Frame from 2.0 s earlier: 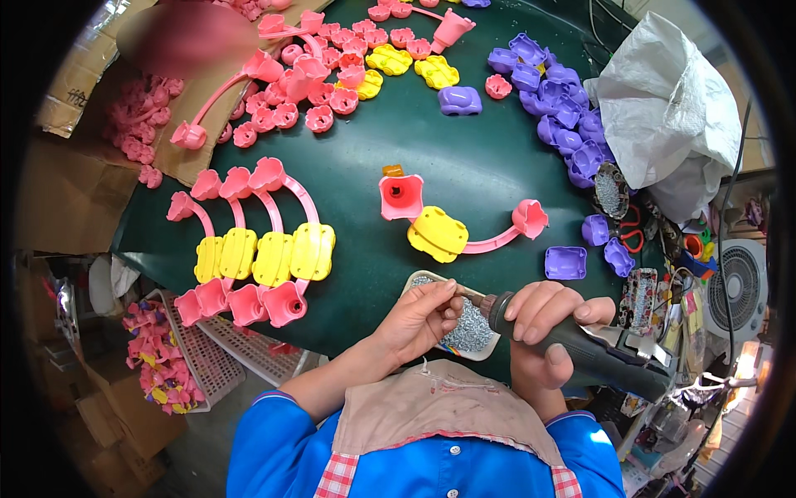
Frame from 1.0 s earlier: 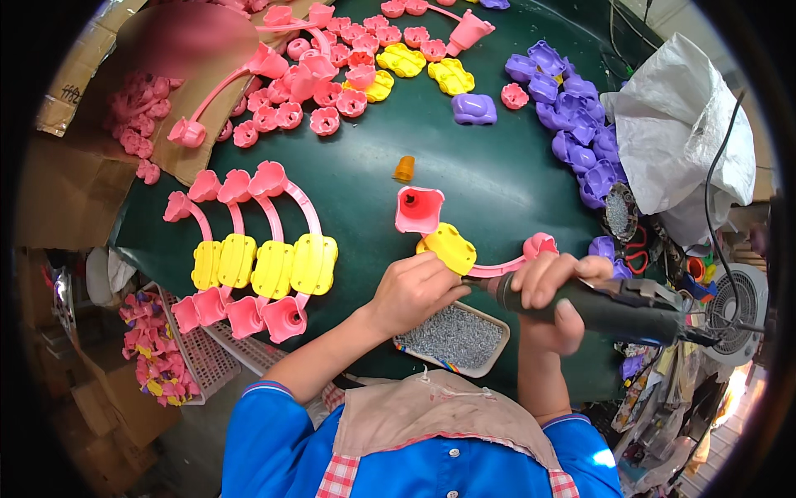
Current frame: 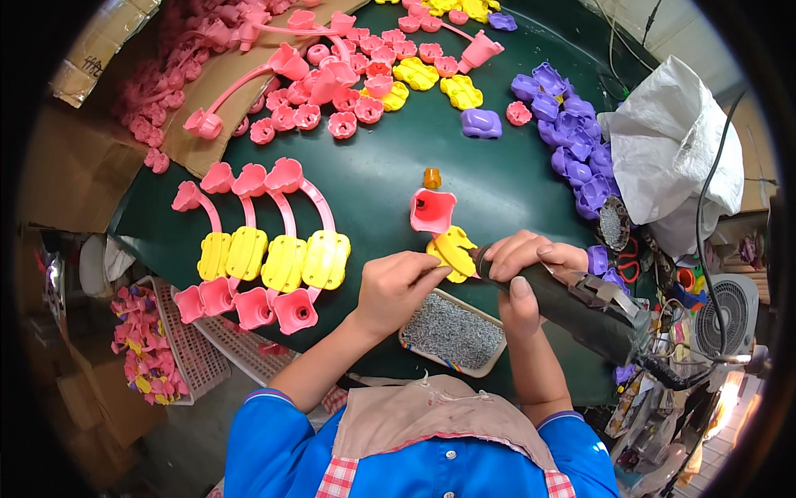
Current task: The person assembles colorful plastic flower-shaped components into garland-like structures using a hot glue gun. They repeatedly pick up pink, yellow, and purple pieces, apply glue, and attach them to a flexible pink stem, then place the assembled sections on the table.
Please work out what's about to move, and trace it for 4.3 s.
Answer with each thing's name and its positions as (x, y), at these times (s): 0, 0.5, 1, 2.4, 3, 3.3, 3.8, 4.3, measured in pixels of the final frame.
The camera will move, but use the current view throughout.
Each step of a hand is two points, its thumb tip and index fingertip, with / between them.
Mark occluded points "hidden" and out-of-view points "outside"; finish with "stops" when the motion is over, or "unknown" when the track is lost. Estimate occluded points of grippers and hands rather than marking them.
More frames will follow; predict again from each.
dark electric screwdriver: (572, 311) (554, 255) (579, 318) (578, 358) (590, 368) (579, 340) (600, 301) (602, 305)
pink and yellow toy assembly: (453, 254) (456, 254) (460, 251) (460, 251) (460, 251) (462, 249) (462, 248) (381, 274)
left hand: (446, 269)/(438, 267) (438, 251)/(449, 256) (455, 287)/(445, 280) (451, 314)/(452, 305) (456, 315)/(456, 305) (457, 252)/(429, 230) (454, 239)/(449, 236) (392, 328)/(410, 319)
right hand: (507, 276)/(547, 245) (502, 243)/(529, 215) (528, 309)/(558, 264) (521, 343)/(552, 306) (525, 349)/(555, 312) (519, 311)/(557, 287) (562, 275)/(584, 247) (557, 306)/(605, 285)

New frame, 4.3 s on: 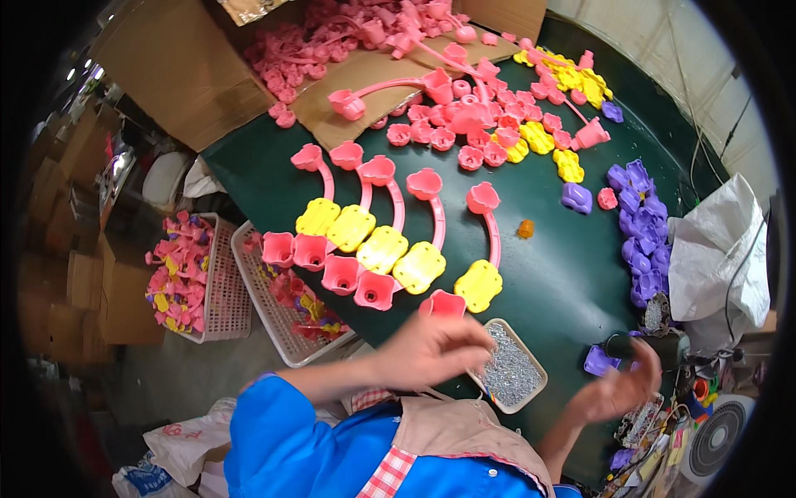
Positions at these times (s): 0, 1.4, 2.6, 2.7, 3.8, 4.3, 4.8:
curved pink stem: (573, 108) (573, 108) (572, 134) (567, 139) (536, 154) (536, 148) (552, 152)
yellow plastic plate: (511, 147) (511, 147) (511, 147) (511, 147) (511, 147) (446, 169) (433, 257)
yellow plastic plate: (536, 137) (536, 137) (536, 137) (536, 137) (506, 173) (477, 176) (477, 176)
purple plastic cover: hidden hidden hidden hidden (571, 203) (541, 219) (541, 219)
purple plastic cover: hidden hidden hidden hidden (593, 193) (586, 196) (578, 199)
left hand: (473, 331)/(486, 331) (247, 174)/(252, 170) (496, 178)/(489, 165) (501, 180)/(490, 166) (494, 171)/(492, 165) (435, 184)/(439, 161) (431, 253)/(436, 251)
right hand: (598, 361)/(640, 352) (531, 185)/(537, 170) (549, 170)/(569, 170) (543, 176)/(564, 176) (574, 212)/(599, 193) (538, 163)/(548, 159) (549, 150)/(556, 153)

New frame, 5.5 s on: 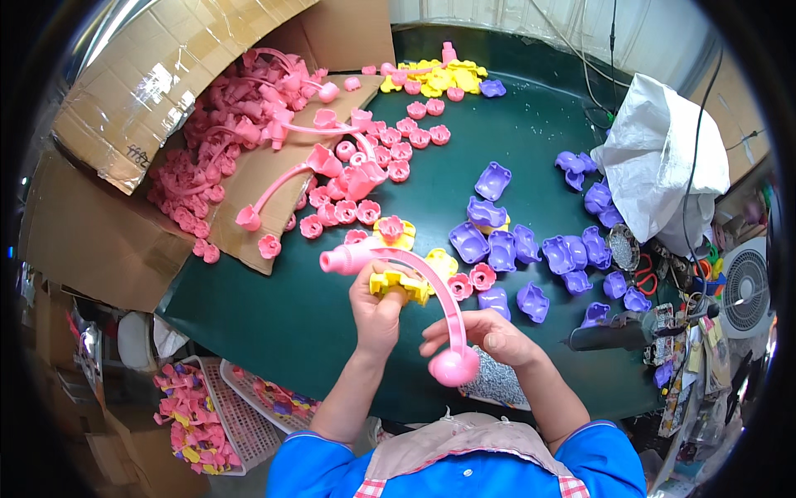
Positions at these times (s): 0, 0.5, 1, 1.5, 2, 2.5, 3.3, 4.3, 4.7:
curved pink stem: (435, 281) (380, 328) (400, 294) (422, 324) (429, 352) (353, 367) (277, 342) stops
curved pink stem: (281, 179) (281, 179) (281, 179) (281, 179) (281, 179) (281, 179) (287, 175) (529, 205) (435, 253)
yellow plastic plate: (399, 285) (387, 294) (390, 295) (403, 305) (406, 338) (335, 341) (283, 315) stops
yellow plastic plate: (440, 264) (440, 264) (440, 264) (440, 264) (440, 264) (440, 264) (440, 264) (434, 272) (434, 290)
purple plastic cover: (469, 242) (469, 242) (469, 242) (434, 278) (419, 324) (357, 336) hidden hidden hidden
left hand: (403, 282)/(402, 281) (387, 296)/(380, 270) (396, 306)/(374, 256) (409, 294)/(401, 275) (381, 308)/(409, 285) (351, 326)/(335, 302) (274, 209)/(258, 189) (426, 275)/(428, 266) (440, 295)/(428, 262)
right hand: (461, 349)/(425, 328) (426, 355)/(430, 354) (445, 329)/(440, 361) (450, 275)/(446, 248) (406, 348)/(413, 291) (386, 343)/(384, 305) (591, 233)/(564, 217) (527, 262)/(507, 268) (450, 298)/(451, 280)

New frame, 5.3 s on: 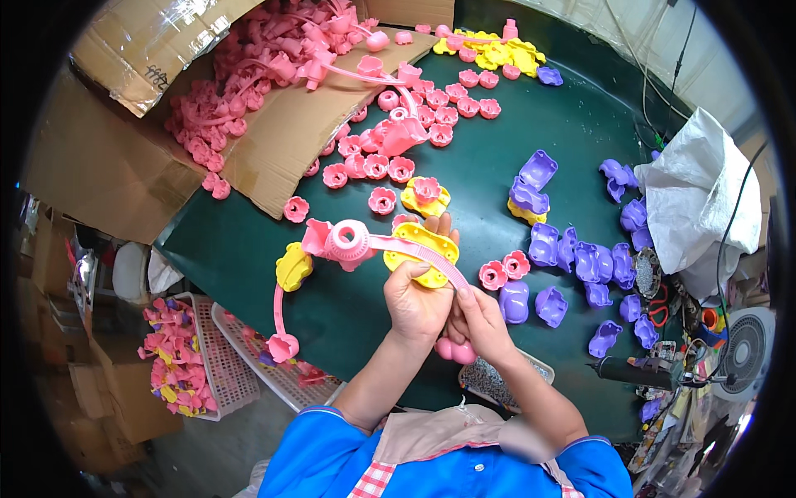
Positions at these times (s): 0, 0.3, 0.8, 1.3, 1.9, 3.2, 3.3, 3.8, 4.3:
curved pink stem: (425, 253) (427, 257) (423, 286) (423, 328) (425, 341) hidden hidden hidden (308, 313)
curved pink stem: (362, 76) (362, 76) (362, 76) (362, 76) (362, 76) (557, 125) (575, 169) (549, 183) (514, 194)
curved pink stem: (409, 100) (409, 100) (409, 100) (409, 100) (409, 100) (490, 108) (551, 204) (564, 229) (578, 258)
yellow plastic plate: (420, 254) (403, 246) (401, 263) (422, 292) (411, 306) hidden hidden hidden (321, 277)
yellow plastic plate: (425, 197) (425, 197) (425, 197) (425, 197) (425, 197) (425, 197) (425, 197) (443, 199) (477, 274)
purple plastic cover: (529, 197) (529, 197) (449, 250) (470, 288) (423, 294) hidden hidden hidden hidden
left hand: (424, 263)/(413, 212) (421, 252)/(392, 203) (420, 251)/(412, 225) (408, 271)/(437, 252) (395, 271)/(416, 255) (435, 198)/(439, 173) (444, 186)/(444, 170) (433, 197)/(430, 189) (472, 275)/(472, 254)
right hand: (461, 286)/(453, 309) (474, 236)/(478, 227) (469, 260)/(490, 207) (453, 310)/(466, 254) (413, 308)/(423, 255) (582, 71)/(575, 74) (589, 98)/(581, 108) (535, 207)/(536, 203) (533, 253)/(521, 245)

